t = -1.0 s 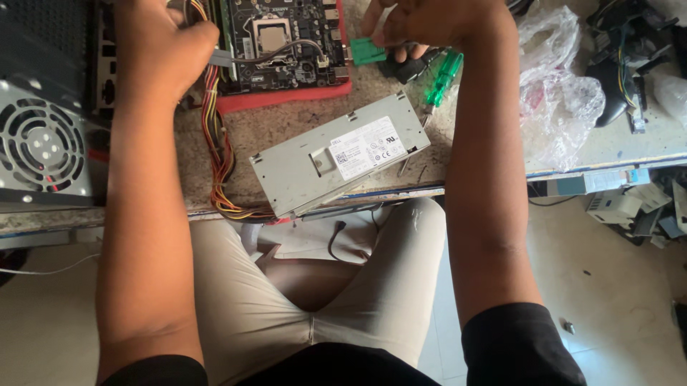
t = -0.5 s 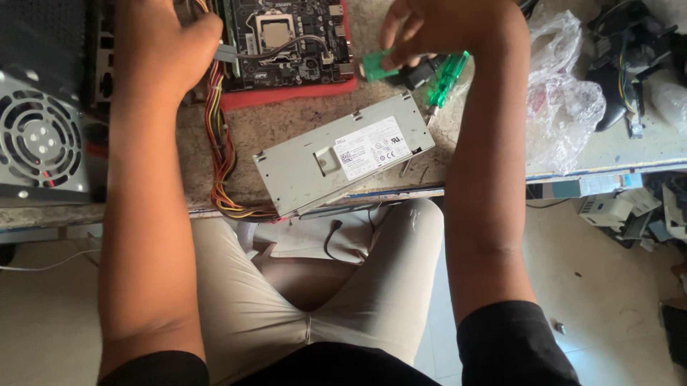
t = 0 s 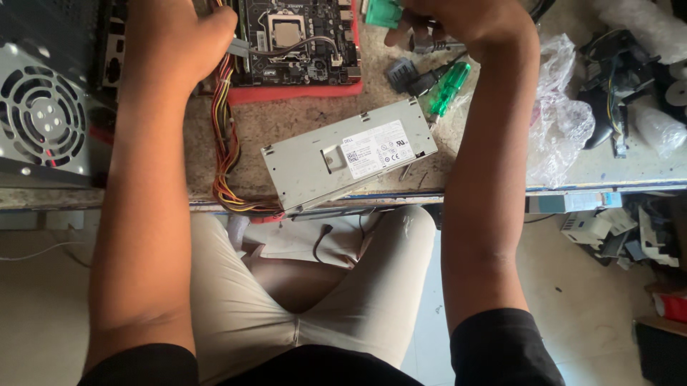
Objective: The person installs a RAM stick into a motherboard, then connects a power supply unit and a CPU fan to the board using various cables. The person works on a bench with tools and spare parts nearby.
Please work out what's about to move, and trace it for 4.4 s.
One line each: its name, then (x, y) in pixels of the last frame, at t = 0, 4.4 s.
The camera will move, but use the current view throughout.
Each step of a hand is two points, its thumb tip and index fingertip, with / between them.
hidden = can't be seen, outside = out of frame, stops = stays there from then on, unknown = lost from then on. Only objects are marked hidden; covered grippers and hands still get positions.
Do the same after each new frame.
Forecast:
cable with green connector: (382, 13) (373, 59)
left hand: (219, 14)/outside (203, 5)/(194, 0)

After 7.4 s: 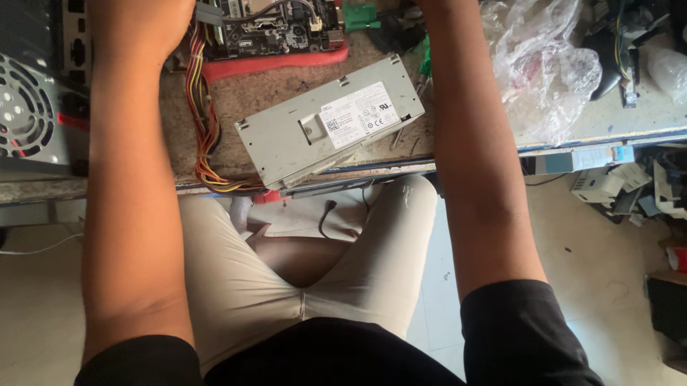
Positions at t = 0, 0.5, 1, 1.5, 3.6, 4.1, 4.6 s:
black CPU cooler fan: (623, 38) (623, 38) (623, 38) (623, 38) (642, 4) outside outside

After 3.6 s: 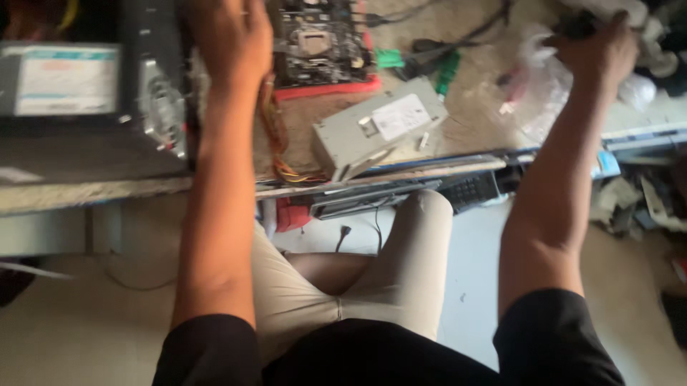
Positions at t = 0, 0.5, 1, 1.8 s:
black CPU cooler fan: (596, 38) (643, 20) (299, 8) (236, 102)
right hand: (543, 38)/outside outside (353, 11)/outside (316, 96)/(313, 85)

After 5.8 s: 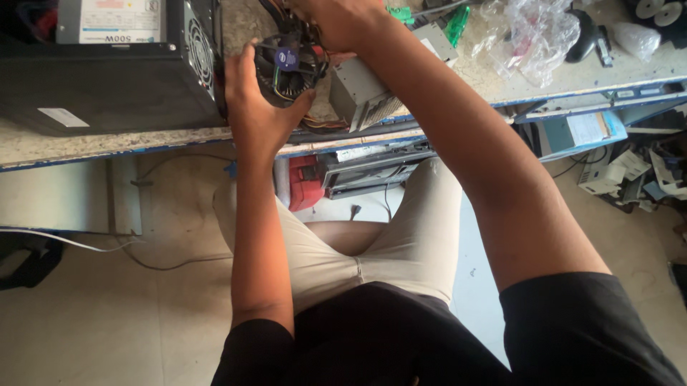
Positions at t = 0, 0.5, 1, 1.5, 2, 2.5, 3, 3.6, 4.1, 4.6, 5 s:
gray power supply unit: (370, 91) (370, 91) (370, 91) (370, 91) (370, 91) (370, 91) (369, 81) (376, 81) (372, 77) (380, 84) (368, 85)
green-handled screwdriver: (456, 27) (456, 27) (456, 27) (527, 37) (532, 48) stops
black power cord: hidden hidden (432, 26) (432, 26) (432, 35) (451, 48) (444, 67) (449, 72) (449, 67) (455, 84) (460, 74)
left hand: (307, 93)/(255, 40) (309, 90)/(246, 30) (290, 83)/(251, 38) (281, 82)/(256, 51) (277, 90)/(256, 49) (357, 105)/(325, 65) (382, 101)/(346, 55) (391, 92)/(359, 53) (391, 89)/(359, 44) (398, 93)/(367, 45) (390, 99)/(364, 53)

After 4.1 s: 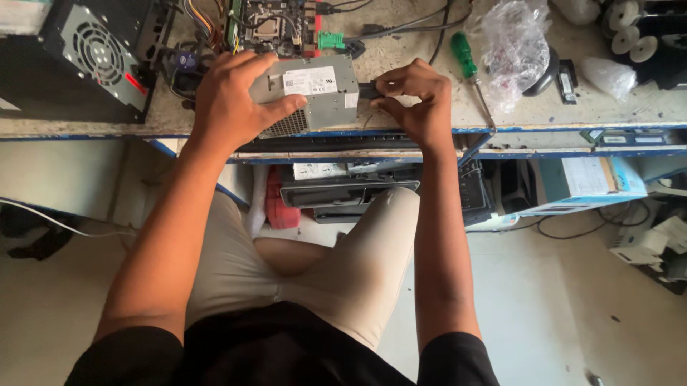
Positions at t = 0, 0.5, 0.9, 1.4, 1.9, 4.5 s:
black power cord: (371, 90) (374, 107) (384, 95) (385, 99) (383, 105) (379, 99)
left hand: (302, 105)/(272, 60) (307, 109)/(279, 61) (295, 114)/(276, 68) (295, 129)/(274, 71) (313, 123)/(293, 59) outside
right hand: (370, 106)/(383, 93) (376, 114)/(384, 99) (385, 104)/(387, 98) (376, 111)/(386, 98) (378, 117)/(393, 103) outside

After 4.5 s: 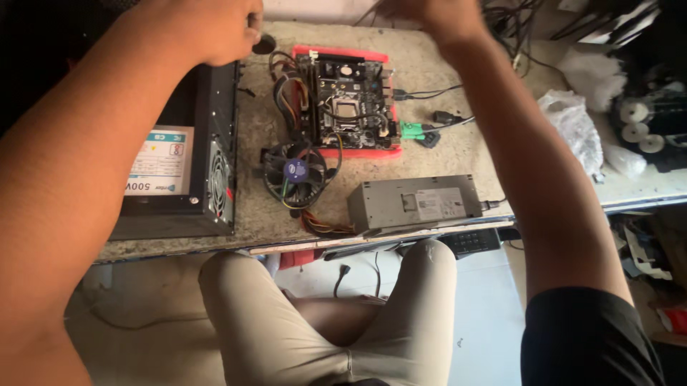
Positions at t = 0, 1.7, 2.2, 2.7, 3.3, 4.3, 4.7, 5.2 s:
green-handled screwdriver: hidden (581, 150) (517, 183) (520, 138) (546, 140) (552, 152) stops
right hand: (401, 0)/outside (580, 150)/(557, 162) (516, 144)/(514, 153) (504, 142)/(507, 153) (542, 136)/(523, 157) (552, 130)/(536, 164) (554, 129)/(535, 165) (557, 134)/(535, 167)

